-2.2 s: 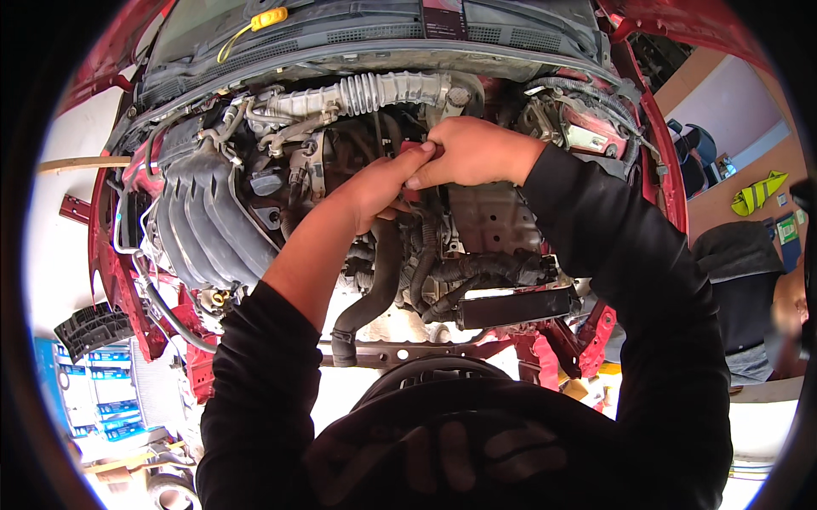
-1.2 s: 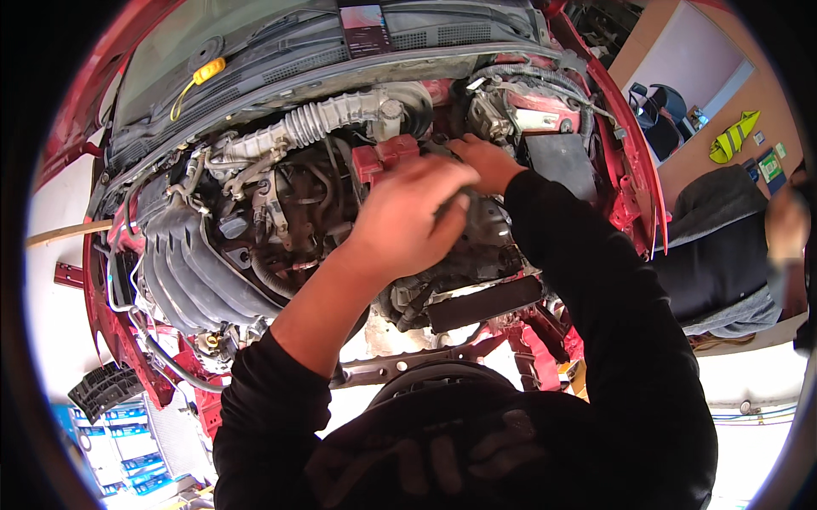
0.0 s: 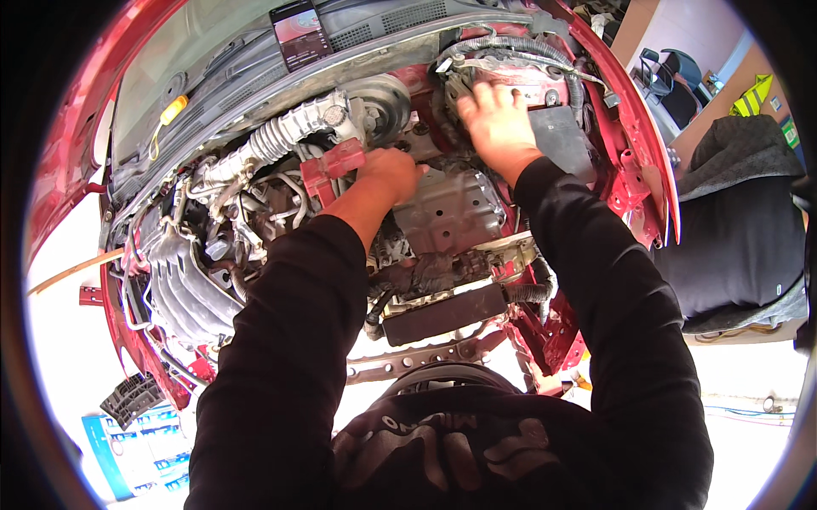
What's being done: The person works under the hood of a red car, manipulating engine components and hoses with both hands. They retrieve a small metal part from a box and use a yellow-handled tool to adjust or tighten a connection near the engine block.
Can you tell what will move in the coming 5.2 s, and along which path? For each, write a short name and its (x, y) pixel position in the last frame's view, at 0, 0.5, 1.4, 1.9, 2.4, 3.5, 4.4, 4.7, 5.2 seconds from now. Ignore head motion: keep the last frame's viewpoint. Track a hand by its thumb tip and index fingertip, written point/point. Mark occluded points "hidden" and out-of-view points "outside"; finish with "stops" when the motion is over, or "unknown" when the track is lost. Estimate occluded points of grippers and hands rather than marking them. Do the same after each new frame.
metal battery terminal clamp with cable: hidden hidden hidden (465, 134) (508, 128) (554, 206) hidden hidden hidden
left hand: (427, 169)/(399, 177) (426, 172)/(400, 177) (421, 170)/(398, 175) (311, 262)/(310, 246) (288, 287)/(287, 272) (318, 408)/(319, 388) (473, 273)/(475, 261) (481, 269)/(484, 263) (489, 257)/(493, 254)
right hand: (476, 117)/(470, 97) (456, 140)/(443, 124) (441, 172)/(442, 152) (486, 134)/(468, 121) (510, 144)/(494, 116) (551, 211)/(549, 202) (549, 233)/(547, 222) (551, 242)/(547, 232) (555, 243)/(545, 240)

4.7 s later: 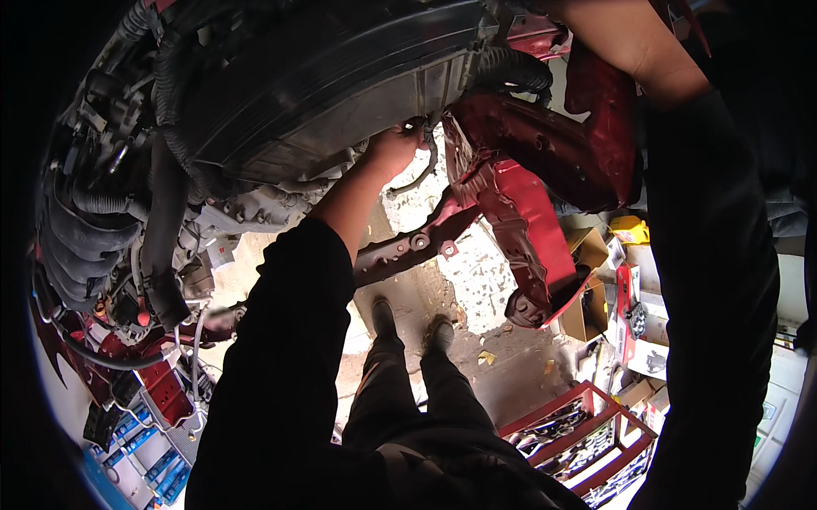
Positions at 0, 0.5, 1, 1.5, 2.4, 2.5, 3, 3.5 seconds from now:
thin black ground wire: hidden (440, 99) (440, 73) stops
left hand: (426, 128)/(429, 121) (434, 102)/(440, 98) (436, 86)/(434, 79) (438, 83)/(443, 83) stops

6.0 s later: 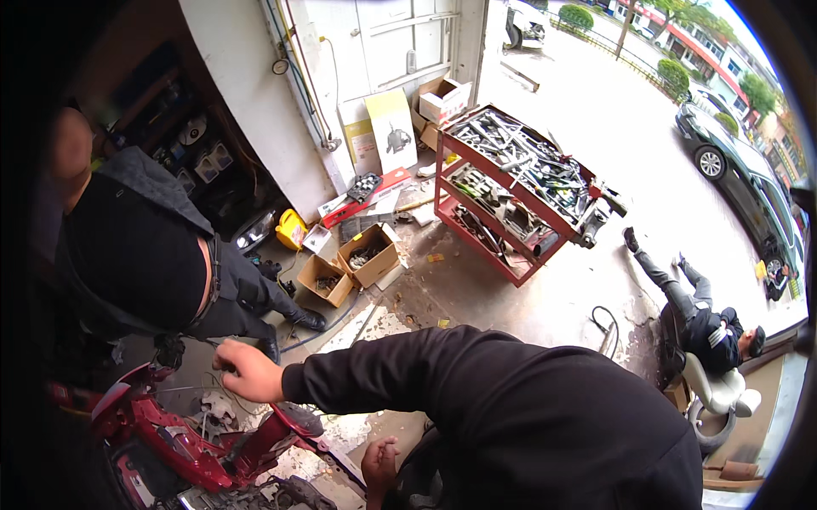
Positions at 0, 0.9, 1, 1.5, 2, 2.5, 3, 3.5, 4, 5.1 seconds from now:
open cardboard box of bolts: (325, 280) (325, 280) (325, 280) (325, 280) (325, 280) (325, 280) (324, 283) (326, 291) (330, 274) (436, 230)
left hand: (388, 444)/(393, 443) (501, 333)/(493, 333) (471, 338)/(462, 338) (438, 453)/(433, 452) (405, 399)/(401, 402) (357, 317)/(355, 321) (339, 298)/(338, 308) (336, 313)/(337, 311) (332, 304)/(334, 304) (402, 254)/(407, 249)
right hand: (231, 377)/(225, 367) (492, 326)/(481, 321) (498, 325)/(487, 319) (535, 304)/(532, 297) (541, 205)/(547, 201) (554, 210)/(565, 208) (581, 210)/(588, 198) (582, 209)/(589, 198) (486, 226)/(490, 224) (427, 228)/(427, 230)

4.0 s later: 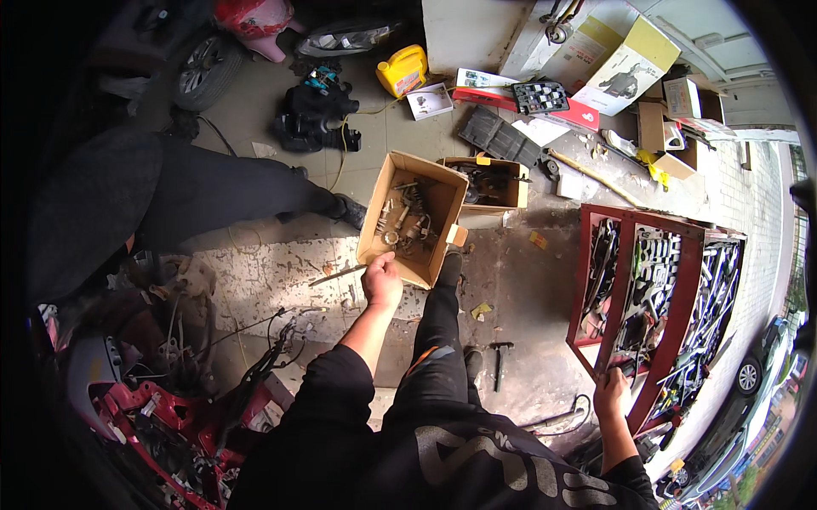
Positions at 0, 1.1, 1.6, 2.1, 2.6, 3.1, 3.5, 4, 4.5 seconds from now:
open cardboard box of bolts: (412, 219) (568, 411) (720, 304) (733, 296) (726, 294) (726, 294) (726, 294) (726, 294) hidden
small metal bolt: hidden hidden (613, 502) outside outside outside (324, 500) (267, 457) hidden
left hand: (388, 262)/(391, 257) (510, 422)/(522, 407) (706, 306)/(699, 298) (720, 304)/(724, 276) outside/(528, 508) outside (322, 502)/(327, 497) (265, 460)/(267, 454) (216, 429)/(214, 423)
right hand: (605, 376)/(609, 378) (566, 369)/(564, 365) (611, 500)/(611, 502) outside outside outside (343, 491)/(339, 481) (281, 419)/(276, 410) (227, 415)/(216, 399)

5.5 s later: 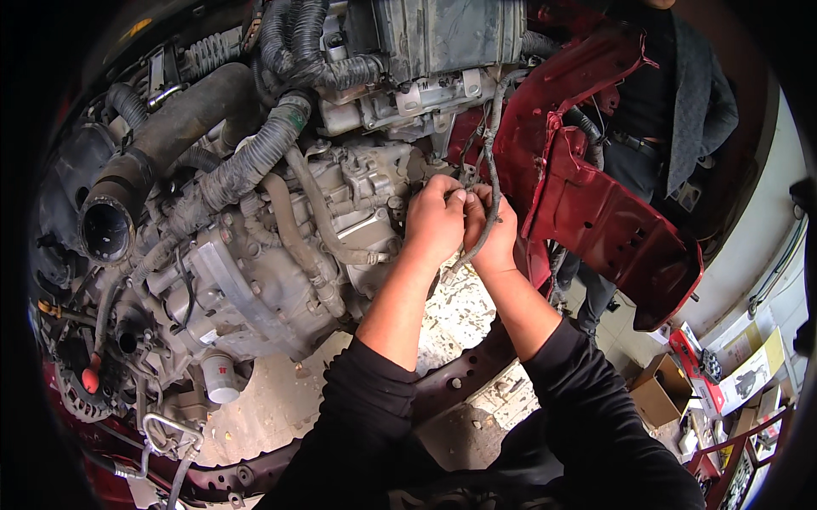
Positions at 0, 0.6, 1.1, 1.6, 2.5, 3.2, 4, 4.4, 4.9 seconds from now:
left hand: (459, 191)/(456, 190) (462, 189)/(464, 192) (452, 184)/(451, 181) (451, 180)/(449, 176) (454, 182)/(452, 182) (453, 182)/(452, 182) (456, 179)/(453, 180) (453, 180)/(452, 178) (445, 175)/(444, 172)
right hand: (471, 195)/(469, 198) (477, 204)/(475, 188) (461, 210)/(469, 186) (453, 186)/(448, 189) (472, 187)/(458, 192) (462, 195)/(460, 195) (462, 196)/(454, 195) (466, 201)/(458, 196) (560, 288)/(567, 298)

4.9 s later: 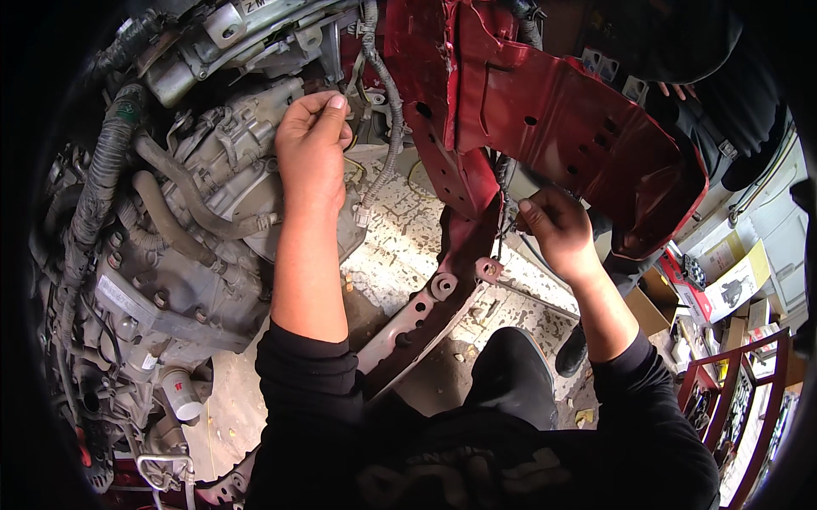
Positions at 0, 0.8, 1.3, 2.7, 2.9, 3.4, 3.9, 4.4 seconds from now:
thin black ground wire: (349, 89) (347, 88) (342, 88) (350, 90) (344, 93) (345, 92) (346, 82) (350, 72)
left hand: (339, 98)/(339, 96) (337, 98)/(335, 97) (334, 99)/(334, 97) (354, 109)/(354, 109) (355, 115)/(353, 111) (356, 116)/(358, 108) (360, 103)/(359, 94) (359, 87)/(363, 76)
right hand: (513, 206)/(523, 215) (505, 192)/(507, 191) (530, 237)/(508, 236) (341, 128)/(323, 133) (335, 142)/(329, 137) (337, 145)/(334, 138) (340, 138)/(334, 127) (342, 117)/(339, 105)

